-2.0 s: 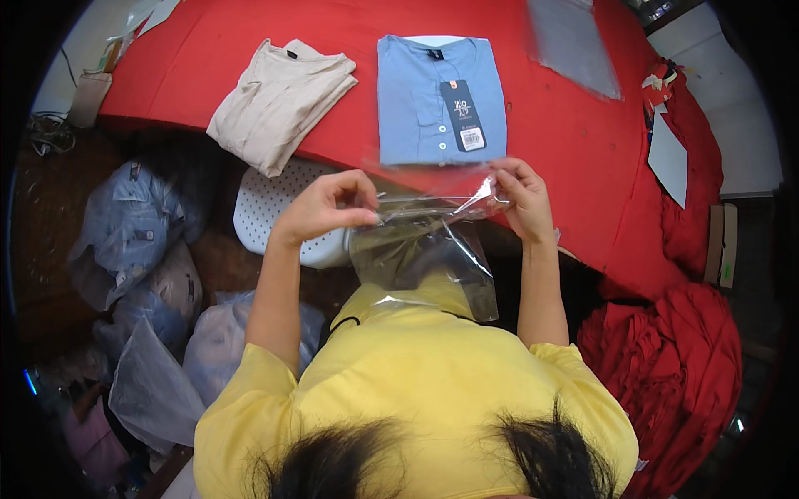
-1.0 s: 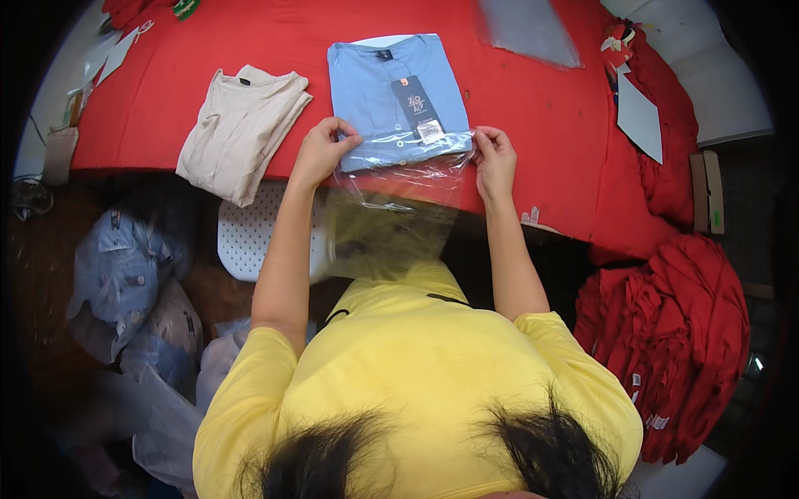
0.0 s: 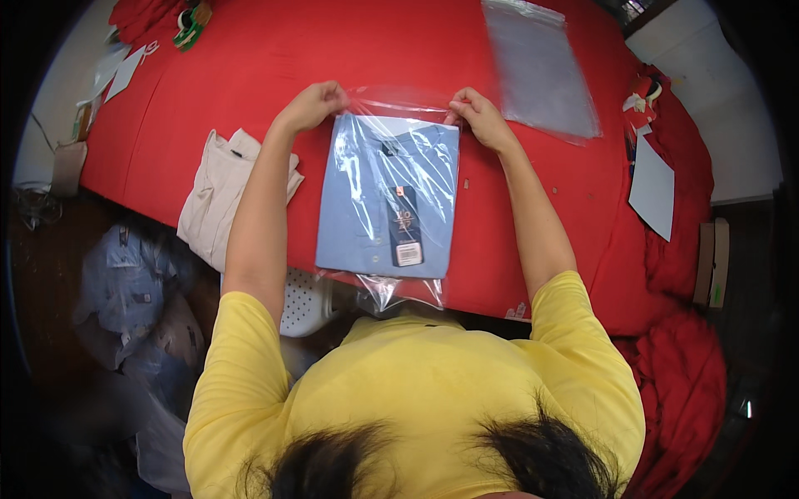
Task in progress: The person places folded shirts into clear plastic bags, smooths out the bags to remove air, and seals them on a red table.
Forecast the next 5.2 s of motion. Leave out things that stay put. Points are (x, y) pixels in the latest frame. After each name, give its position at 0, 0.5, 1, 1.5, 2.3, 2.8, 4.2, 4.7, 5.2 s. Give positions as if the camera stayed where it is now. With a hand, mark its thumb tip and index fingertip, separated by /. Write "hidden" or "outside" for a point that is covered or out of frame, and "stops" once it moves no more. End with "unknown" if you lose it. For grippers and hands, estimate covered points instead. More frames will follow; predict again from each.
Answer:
folded light blue shirt with tag: (390, 197) (427, 152) (427, 169) (422, 174) (402, 185) (399, 167) (388, 139) (393, 141) (383, 149)
clear plastic bag: (390, 200) (420, 150) (422, 165) (420, 173) (406, 199) (405, 182) (391, 159) (403, 169) (389, 173)
left hand: (349, 101)/(346, 103) (503, 186)/(486, 178) (503, 246)/(518, 213) (485, 267)/(493, 257) (446, 325)/(459, 311) (444, 269)/(450, 236) (368, 245)/(369, 218) (369, 236)/(391, 216) (368, 243)/(393, 217)
right hand: (453, 105)/(452, 108) (515, 213)/(505, 213) (525, 244)/(526, 230) (476, 199)/(474, 204) (452, 232)/(427, 228) (451, 205)/(427, 202) (371, 119)/(387, 84) (400, 257)/(400, 249) (386, 171)/(390, 139)

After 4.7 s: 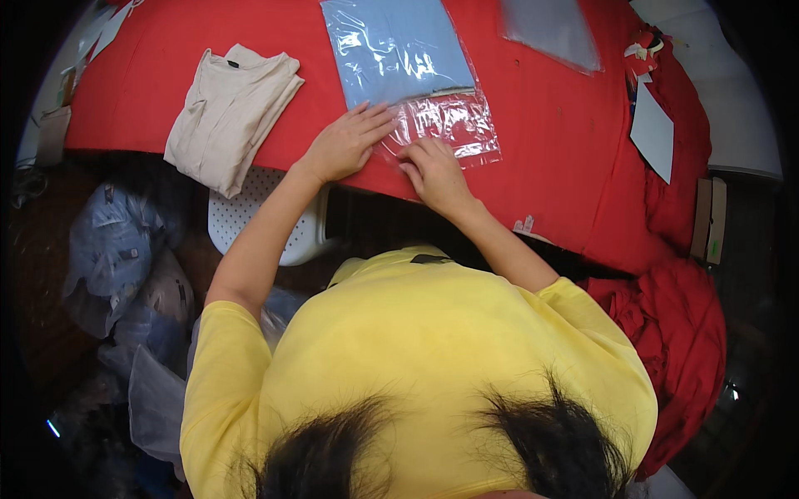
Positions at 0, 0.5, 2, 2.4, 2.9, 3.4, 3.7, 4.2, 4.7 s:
folded light blue shirt with tag: (399, 47) (390, 52) (408, 63) (402, 68) (415, 72) (413, 80) (415, 74) (413, 86) (410, 99)
clear plastic bag: (409, 72) (396, 73) (408, 65) (402, 68) (415, 72) (413, 80) (415, 74) (413, 86) (410, 99)
left hand: (371, 141)/(396, 119) (371, 147)/(399, 118) (362, 133)/(384, 124) (343, 76)/(336, 80) (384, 35)/(377, 18) (426, 46)/(435, 38) (417, 39)/(423, 21) (432, 131)/(434, 88) (451, 117)/(454, 93)
right hand: (404, 162)/(404, 153) (393, 70)/(398, 41) (480, 99)/(479, 90) (466, 79)/(467, 84) (435, 69)/(463, 35) (375, 108)/(386, 61) (388, 86)/(401, 47) (456, 62)/(467, 64) (458, 77)/(470, 75)

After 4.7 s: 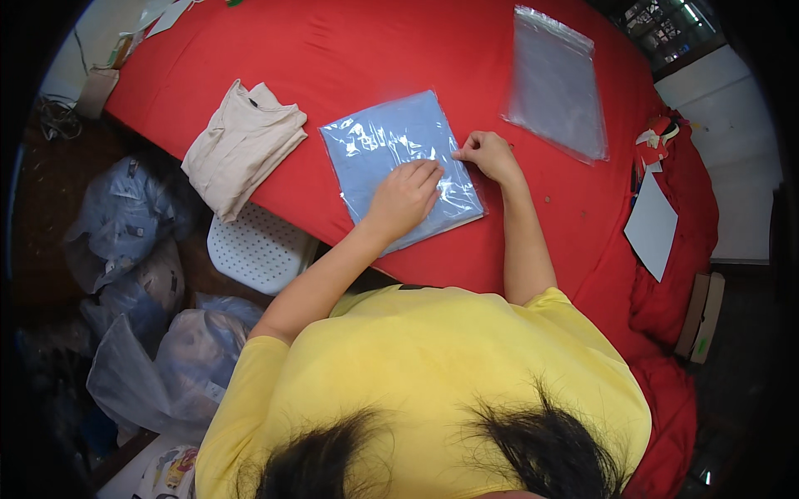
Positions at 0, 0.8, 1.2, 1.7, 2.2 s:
folded light blue shirt with tag: (401, 171) (390, 176) (381, 185) (366, 187) (197, 299)
clear plastic bag: (401, 171) (390, 176) (381, 185) (366, 187) (197, 299)
left hand: (433, 196)/(440, 173) (430, 204)/(437, 170) (410, 262)/(409, 219) (329, 241)/(334, 208) (174, 369)/(166, 363)
right hand: (453, 156)/(467, 155) (441, 159)/(455, 156) (436, 187)/(446, 182) (413, 180)/(411, 155) (294, 108)/(314, 96)

